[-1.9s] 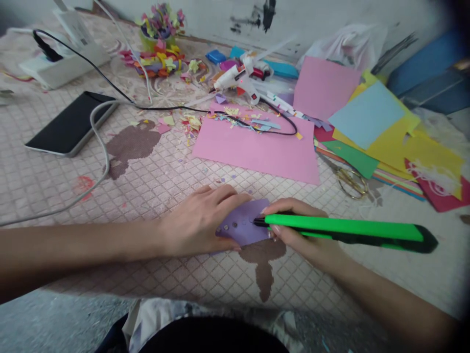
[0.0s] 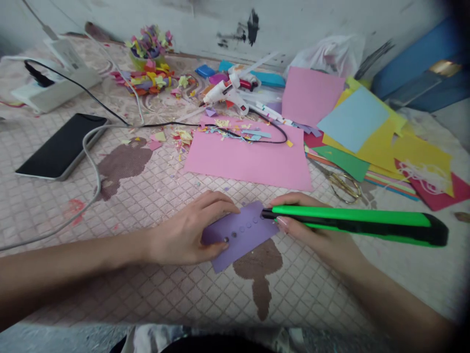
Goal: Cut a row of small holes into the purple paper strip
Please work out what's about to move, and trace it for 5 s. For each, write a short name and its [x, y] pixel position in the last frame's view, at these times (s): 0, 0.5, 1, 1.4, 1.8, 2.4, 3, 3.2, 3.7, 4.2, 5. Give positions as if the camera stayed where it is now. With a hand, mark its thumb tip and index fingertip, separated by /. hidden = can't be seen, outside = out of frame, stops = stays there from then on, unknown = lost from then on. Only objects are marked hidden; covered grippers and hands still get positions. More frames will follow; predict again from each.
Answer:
green utility knife: [354, 221] [350, 215] [343, 221] [359, 220] [363, 213] [343, 234] [323, 231] [322, 232] [321, 234] [325, 232] [328, 257]
left hand: [225, 242]/[243, 216] [207, 270]/[252, 238] [237, 270]/[253, 207] [241, 275]/[251, 204] [228, 260]/[252, 211] [233, 264]/[249, 200] [233, 268]/[249, 203] stops
right hand: [278, 218]/[271, 205] [291, 205]/[282, 189] [288, 210]/[279, 198] [297, 209]/[286, 196] [304, 209]/[293, 198] [275, 223]/[266, 215] [268, 222]/[257, 219] [267, 223]/[255, 219] [265, 226]/[252, 220] [268, 221]/[257, 219] [265, 231]/[252, 226]

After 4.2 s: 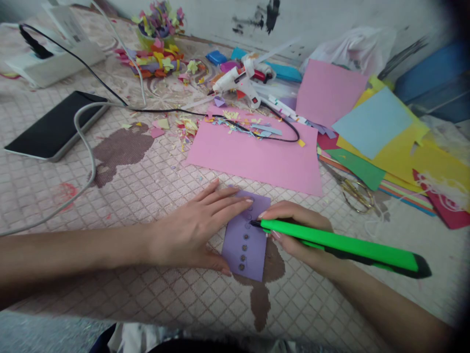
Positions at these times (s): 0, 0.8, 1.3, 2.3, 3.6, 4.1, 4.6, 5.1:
purple paper strip: [246, 235] [245, 236] [246, 237] [245, 236] [247, 237] [247, 237] [255, 238] [257, 237]
green utility knife: [341, 245] [343, 274] [347, 258] [344, 288] [351, 257] [350, 260] [354, 263] [360, 262]
left hand: [232, 270]/[256, 204] [233, 270]/[256, 206] [233, 263]/[257, 212] [233, 261]/[251, 214] [233, 264]/[252, 216] [231, 254]/[254, 215] [237, 256]/[250, 217] [233, 256]/[252, 220]
right hand: [274, 225]/[263, 223] [270, 236]/[256, 230] [272, 233]/[263, 223] [267, 238]/[255, 230] [274, 232]/[267, 222] [273, 236]/[265, 225] [274, 236]/[265, 223] [279, 234]/[269, 222]

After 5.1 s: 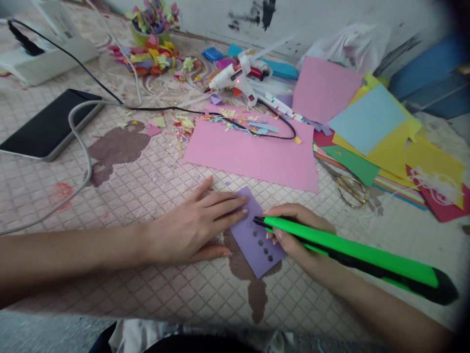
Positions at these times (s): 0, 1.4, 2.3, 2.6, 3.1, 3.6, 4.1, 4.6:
green utility knife: [353, 254] [350, 255] [349, 244] [347, 247] [337, 225] [333, 223] [345, 229] [358, 259]
tiny purple paper cutout: hidden hidden hidden hidden [247, 224] [228, 186] [210, 150] [210, 150]
left hand: [231, 252]/[249, 216] [232, 250]/[250, 218] [231, 249]/[249, 217] [232, 249]/[250, 217] [245, 226]/[252, 224] [250, 205]/[248, 210] [245, 234]/[258, 196] [246, 253]/[261, 203]
right hand: [275, 229]/[266, 218] [271, 230]/[264, 221] [273, 228]/[264, 220] [270, 230]/[263, 222] [275, 214]/[270, 207] [276, 213]/[270, 206] [280, 214]/[275, 207] [277, 231]/[269, 221]

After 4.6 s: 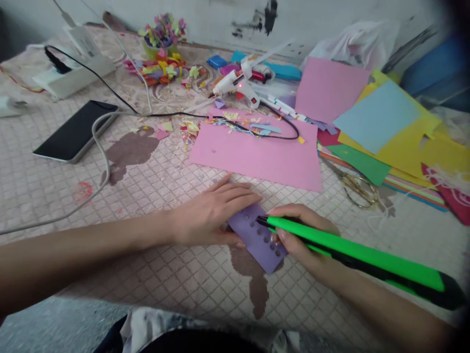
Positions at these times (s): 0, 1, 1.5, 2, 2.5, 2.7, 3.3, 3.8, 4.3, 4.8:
green utility knife: [358, 256] [351, 268] [358, 246] [353, 267] [345, 284] [343, 289] [356, 256] [354, 258] [353, 237] [358, 231]
left hand: [248, 249]/[262, 201] [246, 242]/[262, 207] [248, 246]/[262, 207] [248, 247]/[260, 208] [248, 248]/[261, 207] [249, 247]/[261, 208] [246, 250]/[261, 208] [242, 244]/[262, 215] [243, 234]/[260, 205] [240, 238]/[259, 198]
right hand: [278, 228]/[269, 218] [274, 234]/[265, 224] [277, 228]/[269, 218] [274, 233]/[265, 225] [274, 237]/[261, 229] [271, 238]/[258, 230] [276, 231]/[269, 222] [277, 234]/[266, 226] [279, 226]/[272, 218] [287, 221]/[279, 214]

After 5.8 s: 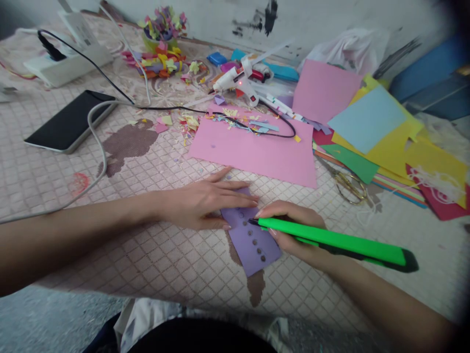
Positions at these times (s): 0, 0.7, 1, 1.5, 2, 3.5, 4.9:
purple paper strip: [250, 232] [250, 232] [250, 232] [249, 232] [249, 233] [248, 233] [244, 242]
green utility knife: [334, 241] [329, 240] [328, 239] [331, 235] [327, 238] [328, 233] [324, 233]
left hand: [232, 226]/[260, 207] [232, 226]/[261, 208] [232, 227]/[261, 207] [235, 232]/[259, 207] [236, 232]/[259, 207] [235, 232]/[261, 204] [232, 239]/[261, 202]

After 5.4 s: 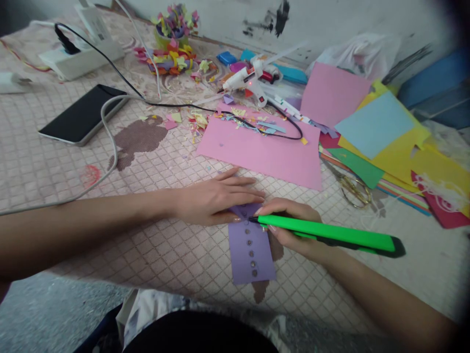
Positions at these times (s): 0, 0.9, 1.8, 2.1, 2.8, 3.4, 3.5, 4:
green utility knife: [327, 233] [325, 232] [324, 237] [332, 228] [326, 237] [326, 217] [326, 216] [325, 209]
right hand: [269, 227]/[260, 218] [269, 228]/[258, 218] [264, 231]/[252, 223] [272, 222]/[263, 214] [266, 230]/[255, 219] [274, 226]/[268, 213] [275, 230]/[268, 215] [264, 220]/[259, 210]

